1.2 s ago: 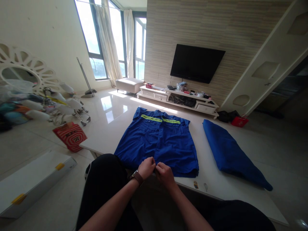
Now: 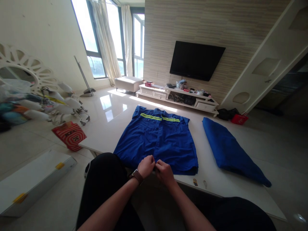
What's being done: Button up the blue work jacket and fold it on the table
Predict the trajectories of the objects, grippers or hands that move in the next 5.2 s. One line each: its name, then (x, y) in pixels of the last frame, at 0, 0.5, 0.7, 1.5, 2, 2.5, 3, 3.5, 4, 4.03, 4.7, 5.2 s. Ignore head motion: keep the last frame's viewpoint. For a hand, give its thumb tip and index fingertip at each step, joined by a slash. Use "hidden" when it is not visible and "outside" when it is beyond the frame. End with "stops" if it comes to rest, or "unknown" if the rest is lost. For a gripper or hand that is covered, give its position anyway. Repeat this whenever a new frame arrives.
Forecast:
blue work jacket with reflective stripes: (159, 139) (159, 140) (159, 139) (159, 139) (158, 139) (159, 141) (158, 144) (160, 149) stops
left hand: (153, 161)/(154, 164) (154, 160)/(154, 164) (154, 160)/(154, 163) (153, 162)/(154, 161) (154, 164)/(154, 164) (155, 171)/(155, 170) (149, 165)/(154, 161) (153, 168)/(158, 161) (156, 176)/(162, 162) (156, 176)/(162, 162) (155, 165)/(157, 162) (160, 168)/(160, 167)
right hand: (158, 167)/(155, 169) (157, 167)/(155, 170) (157, 167)/(155, 170) (157, 168)/(155, 169) (157, 166)/(155, 164) (159, 163)/(158, 162) (156, 165)/(152, 159) (159, 163)/(158, 159) (163, 167)/(159, 162) (163, 167)/(159, 162) (165, 166)/(164, 167) (164, 166)/(161, 161)

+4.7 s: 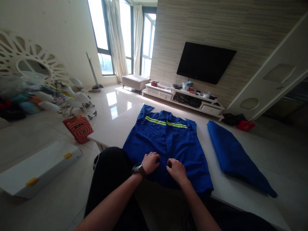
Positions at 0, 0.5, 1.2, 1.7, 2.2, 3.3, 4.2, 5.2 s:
right hand: (168, 166)/(167, 166) (168, 165)/(165, 160) (168, 168)/(164, 163) (166, 163)/(162, 162) stops

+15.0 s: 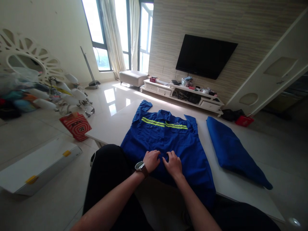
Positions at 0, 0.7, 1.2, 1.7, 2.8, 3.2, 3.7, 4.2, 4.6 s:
left hand: (158, 159)/(161, 156) (160, 157)/(163, 154) (163, 155)/(164, 155) stops

